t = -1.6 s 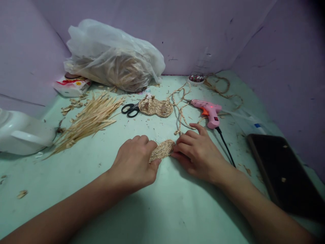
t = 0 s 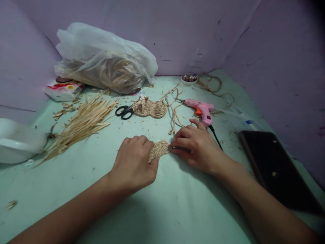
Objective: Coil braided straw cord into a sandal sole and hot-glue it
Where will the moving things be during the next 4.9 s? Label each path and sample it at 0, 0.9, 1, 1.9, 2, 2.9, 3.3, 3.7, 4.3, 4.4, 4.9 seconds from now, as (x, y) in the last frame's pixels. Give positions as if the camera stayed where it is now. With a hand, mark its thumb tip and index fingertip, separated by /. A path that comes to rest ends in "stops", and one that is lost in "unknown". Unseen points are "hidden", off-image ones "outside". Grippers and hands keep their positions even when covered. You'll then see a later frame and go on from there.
oval coiled straw sole: (157, 150) (156, 151) (156, 151) (155, 151) (155, 151) (156, 151) (156, 151) (150, 156) (145, 157) (147, 154) (150, 151)
braided straw cord: (173, 118) (174, 119) (174, 118) (173, 118) (173, 118) (161, 121) (164, 120) (169, 116) stops
left hand: (156, 156)/(153, 152) (156, 155)/(153, 152) (155, 155)/(153, 152) (155, 156)/(154, 150) (155, 156)/(155, 150) (155, 156)/(154, 152) (155, 156)/(155, 151) (145, 155)/(146, 145) (134, 165)/(138, 156) (133, 162)/(137, 152) (130, 156)/(135, 148)
right hand: (174, 147)/(171, 148) (166, 153)/(172, 151) (167, 152)/(172, 150) (169, 141)/(170, 138) (170, 141)/(171, 140) (171, 141)/(165, 144) (175, 142)/(169, 142) (164, 151)/(159, 144) (158, 159)/(142, 143) (156, 158)/(146, 140) (158, 153)/(153, 132)

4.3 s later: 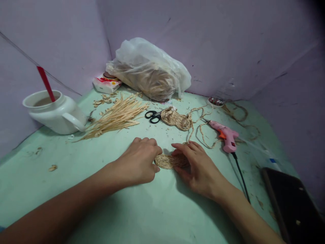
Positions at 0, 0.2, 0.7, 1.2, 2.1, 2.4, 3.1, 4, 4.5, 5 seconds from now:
oval coiled straw sole: (170, 162) (172, 159) (177, 158) (180, 159) (180, 157) (183, 157) stops
left hand: (157, 166)/(161, 159) (157, 163)/(161, 155) (156, 157)/(160, 151) (153, 149)/(159, 146) (174, 161)/(178, 152) (175, 159)/(176, 160) (174, 159)/(176, 162) (175, 156)/(179, 153) (173, 160)/(180, 157) (174, 160)/(180, 157)
right hand: (180, 167)/(171, 148) (179, 166)/(173, 147) (183, 162)/(184, 141) (196, 158)/(196, 143) (180, 163)/(180, 144) (181, 162)/(180, 144) (182, 161)/(180, 144) stops

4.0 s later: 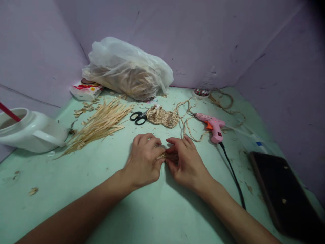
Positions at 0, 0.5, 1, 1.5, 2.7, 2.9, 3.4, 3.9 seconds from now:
braided straw cord: (183, 125) (183, 125) (183, 125) (183, 125) (181, 132) (181, 132) (180, 131) (180, 134)
left hand: (162, 157)/(166, 153) (161, 161)/(168, 156) (162, 161)/(168, 156) (162, 160)/(167, 154) (158, 161)/(159, 146) (161, 161)/(164, 149) (162, 159)/(164, 150) (161, 159)/(164, 152)
right hand: (170, 160)/(165, 143) (171, 160)/(165, 145) (171, 160)/(165, 145) (169, 161)/(164, 143) (183, 152)/(184, 152) (187, 152)/(184, 154) (188, 150)/(185, 153) (189, 150)/(185, 153)

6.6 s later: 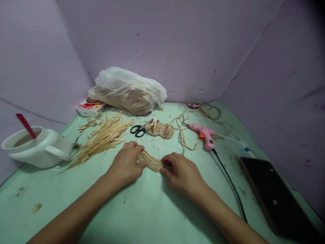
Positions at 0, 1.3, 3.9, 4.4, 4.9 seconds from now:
oval coiled straw sole: (151, 161) (151, 149) hidden (145, 145) (145, 145)
pink hot glue gun: (205, 134) (205, 134) (194, 156) (191, 163) (190, 163)
braided straw cord: (183, 141) (179, 140) (175, 135) stops
left hand: (145, 160)/(145, 151) (157, 158)/(152, 164) unknown
right hand: (163, 169)/(162, 164) (163, 167)/(163, 168) (189, 168)/(184, 167) (189, 174)/(183, 173) (188, 175)/(183, 172)

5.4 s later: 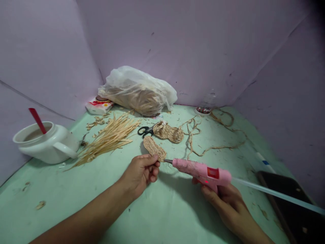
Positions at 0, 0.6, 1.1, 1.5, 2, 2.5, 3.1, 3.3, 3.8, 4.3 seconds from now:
oval coiled straw sole: (154, 148) (155, 148) (154, 148) (155, 148) (156, 149) (158, 149) (161, 150) (161, 150) (163, 152) (164, 153)
pink hot glue gun: (204, 174) (204, 174) (205, 173) (206, 172) (206, 171) (206, 171) (207, 170) stops
left hand: (159, 157)/(157, 161) (159, 157)/(157, 161) (158, 157)/(157, 161) (158, 157)/(158, 162) (158, 159)/(158, 163) (162, 160)/(159, 164) (167, 162)/(162, 166) (169, 163)/(163, 166) (169, 164)/(165, 169) (169, 165)/(165, 171)
right hand: (201, 186)/(194, 183) (201, 186)/(194, 183) (201, 184)/(197, 183) (203, 184)/(198, 184) (203, 183)/(198, 184) (205, 182)/(199, 184) (205, 180)/(201, 184) (206, 181)/(201, 185) (207, 179)/(203, 185) (208, 180)/(201, 183)

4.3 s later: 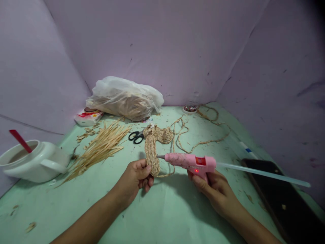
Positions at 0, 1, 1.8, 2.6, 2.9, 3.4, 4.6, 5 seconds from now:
oval coiled straw sole: (152, 155) (155, 158) (157, 160) (158, 161) (158, 162) (159, 163) (161, 166) (161, 165)
pink hot glue gun: (193, 164) (196, 162) (199, 159) (202, 158) (202, 158) (204, 156) (205, 155) (210, 138)
left hand: (156, 166)/(154, 173) (159, 170)/(156, 177) (161, 172)/(156, 180) (162, 172)/(157, 180) (162, 173)/(157, 181) (162, 175)/(157, 182) (163, 178)/(156, 186) (163, 177)/(156, 185)
right hand: (192, 175)/(189, 179) (194, 172)/(191, 178) (197, 171)/(195, 176) (198, 169)/(194, 173) (198, 170)/(195, 173) (199, 167)/(198, 175) (201, 167)/(199, 172) (208, 141)/(208, 149)

